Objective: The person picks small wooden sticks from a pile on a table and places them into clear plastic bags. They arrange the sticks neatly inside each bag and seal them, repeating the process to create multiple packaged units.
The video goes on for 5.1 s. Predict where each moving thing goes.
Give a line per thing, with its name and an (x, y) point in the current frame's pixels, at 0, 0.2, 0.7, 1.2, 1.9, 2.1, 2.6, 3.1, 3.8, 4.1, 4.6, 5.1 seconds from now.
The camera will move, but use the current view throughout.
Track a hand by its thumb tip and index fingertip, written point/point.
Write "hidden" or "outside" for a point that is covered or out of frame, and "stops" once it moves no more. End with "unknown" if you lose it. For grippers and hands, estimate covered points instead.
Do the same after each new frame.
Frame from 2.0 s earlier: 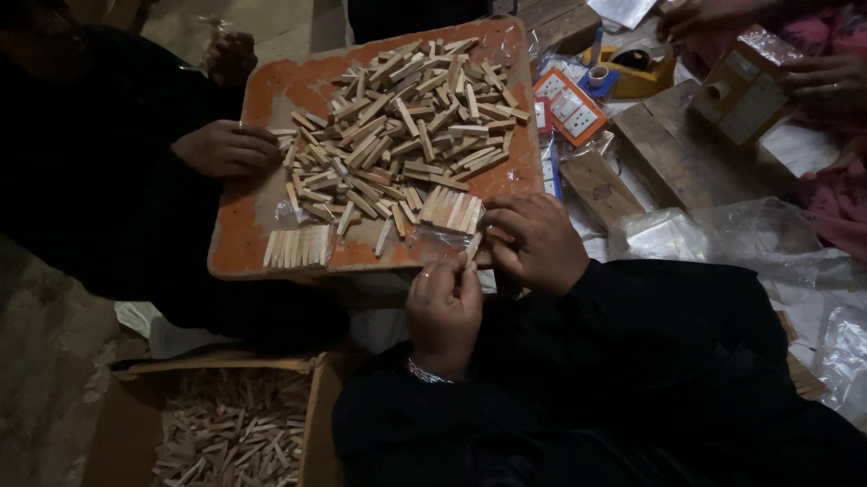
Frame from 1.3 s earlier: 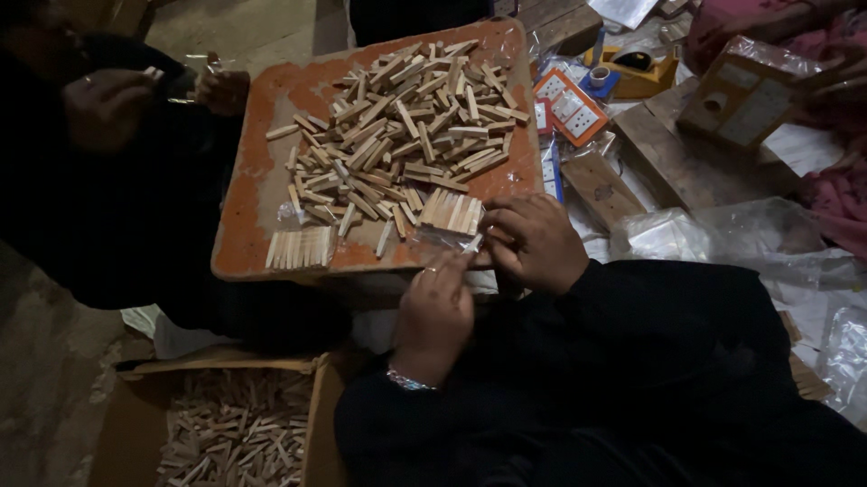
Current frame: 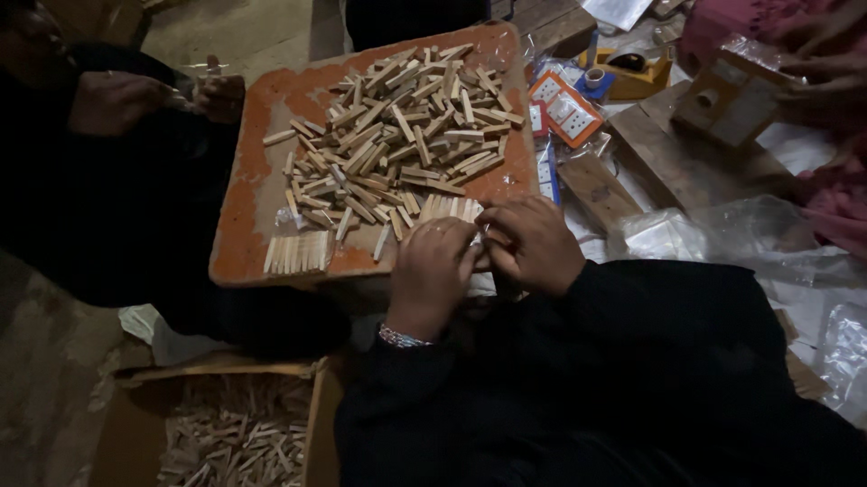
clear plastic bag of wooden sticks: (451, 216) (450, 222) (463, 263) (552, 442) outside outside outside outside outside outside outside outside
left hand: (477, 249)/(470, 232) (461, 250)/(456, 238) (488, 292)/(486, 277) (536, 451)/(545, 433) outside outside outside outside outside outside outside outside
right hand: (491, 245)/(486, 220) (493, 248)/(487, 222) (497, 292)/(494, 248) (546, 458)/(523, 409) outside outside outside outside outside outside outside outside

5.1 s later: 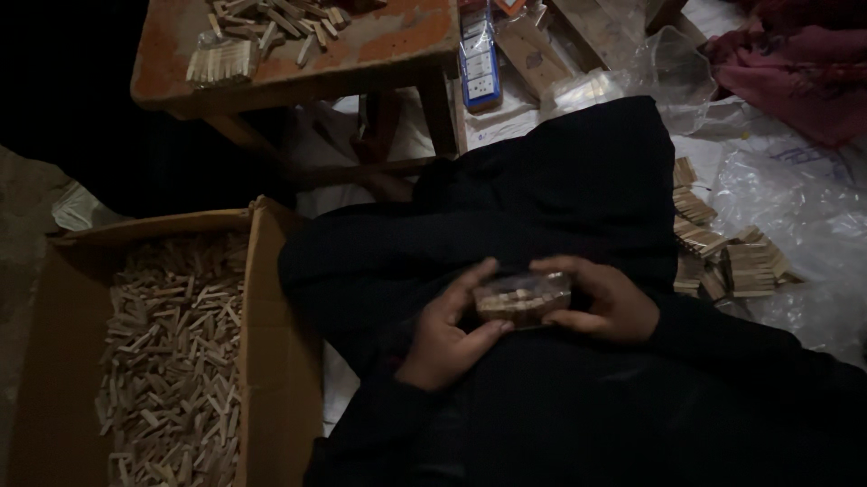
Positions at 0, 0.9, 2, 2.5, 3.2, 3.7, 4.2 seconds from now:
clear plastic bag of wooden sticks: (522, 298) (524, 285) stops
left hand: (504, 323)/(501, 289) (490, 311)/(492, 283) (499, 305)/(498, 283) (506, 306)/(499, 279) (525, 305)/(511, 272) (533, 304)/(487, 235) (538, 301)/(467, 219)
right hand: (554, 321)/(537, 268) (544, 304)/(533, 283) stops

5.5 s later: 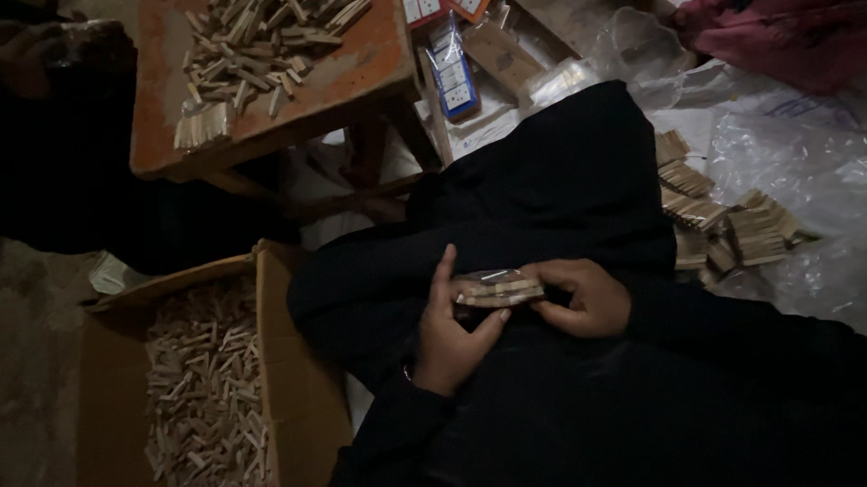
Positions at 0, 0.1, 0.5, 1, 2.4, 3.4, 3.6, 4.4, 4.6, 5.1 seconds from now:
clear plastic bag of wooden sticks: (500, 289) (505, 294) (513, 306) stops
left hand: (504, 312)/(448, 245) (495, 316)/(448, 251) (482, 325)/(471, 292) (479, 324)/(465, 295) (481, 324)/(470, 288) (483, 325)/(472, 288) (483, 323)/(471, 288) (489, 321)/(474, 288) stops

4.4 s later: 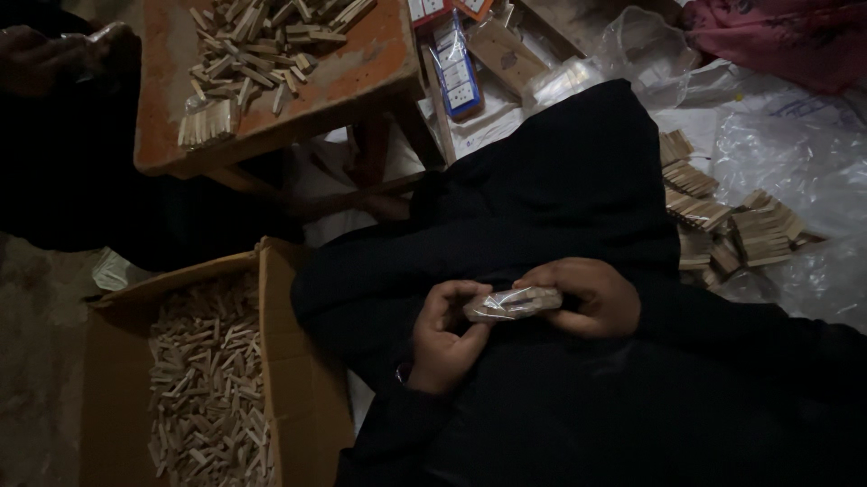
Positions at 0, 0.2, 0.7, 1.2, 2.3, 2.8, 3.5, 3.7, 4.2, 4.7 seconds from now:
clear plastic bag of wooden sticks: (512, 304) (512, 304) (514, 304) (512, 302) (417, 196) (343, 53) (327, 37) stops
left hand: (491, 319)/(477, 286) (493, 316)/(477, 285) (492, 317)/(479, 285) (490, 316)/(478, 285) (390, 214)/(389, 187) (320, 85)/(315, 52) (302, 97)/(302, 57) (218, 51)/(215, 42) (205, 22)/(201, 33) (167, 24)/(169, 27)
right hand: (548, 315)/(522, 287) (543, 315)/(521, 290) (547, 314)/(522, 286) (546, 314)/(522, 288) (451, 204)/(416, 179) (380, 64)/(348, 38) (360, 47)/(328, 7) (367, 50)/(328, 7) (371, 51)/(338, 2) (372, 43)/(341, 3)

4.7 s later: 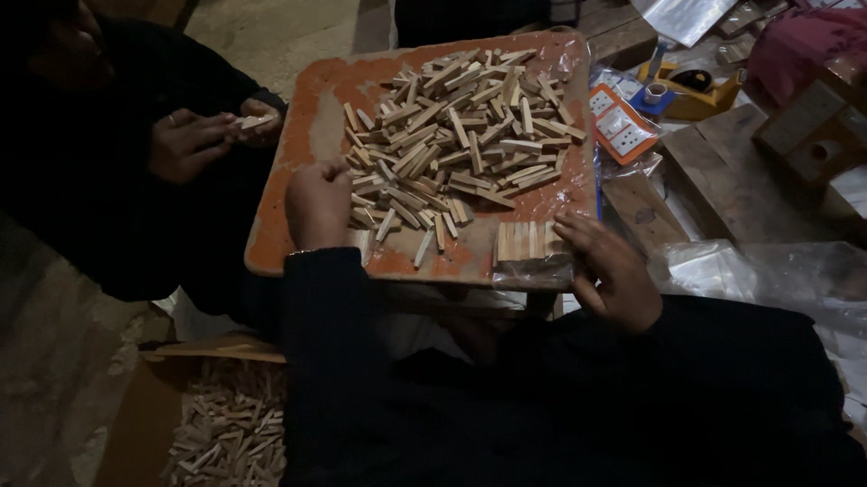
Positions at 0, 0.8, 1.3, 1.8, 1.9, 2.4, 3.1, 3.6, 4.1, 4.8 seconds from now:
clear plastic bag of wooden sticks: (534, 250) (531, 249) (531, 250) (533, 249) (533, 249) (533, 252) (516, 260) (497, 259) (487, 255) (484, 255)
small wooden stick: hidden hidden hidden hidden hidden (452, 274) (495, 309) (478, 288) (471, 280) (476, 272)
left hand: (348, 176)/(346, 173) (344, 182)/(351, 184) (372, 169)/(370, 165) (407, 153)/(402, 153) (408, 161)/(402, 156) (445, 296)/(440, 285) (493, 330)/(485, 317) (478, 308)/(470, 297) (473, 299)/(461, 283) (480, 298)/(467, 286)
right hand: (577, 271)/(560, 225) (581, 273)/(557, 225) (580, 274)/(556, 225) (583, 271)/(558, 224) (582, 275)/(560, 226) (583, 286)/(557, 236) (529, 285)/(529, 266) (498, 289)/(504, 270) (487, 285)/(494, 264) (489, 277)/(495, 266)

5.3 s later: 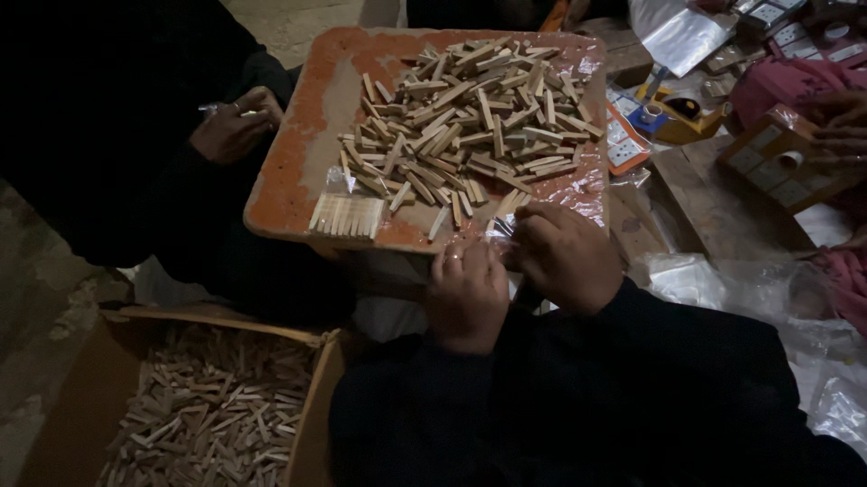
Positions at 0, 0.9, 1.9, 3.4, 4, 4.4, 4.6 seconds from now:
clear plastic bag of wooden sticks: (512, 223) (515, 225) (517, 242) (508, 236) (503, 236) (505, 242) (506, 242)
left hand: (494, 252)/(479, 244) (503, 255)/(486, 246) (508, 278)/(503, 276) (494, 265)/(486, 267) (496, 277)/(490, 268) (502, 279)/(495, 284) (496, 282)/(491, 284)
right hand: (507, 252)/(520, 224) (509, 255)/(526, 223) (527, 264)/(529, 250) (508, 261)/(504, 232) (507, 265)/(506, 247) (519, 269)/(511, 256) (516, 268)/(512, 254)

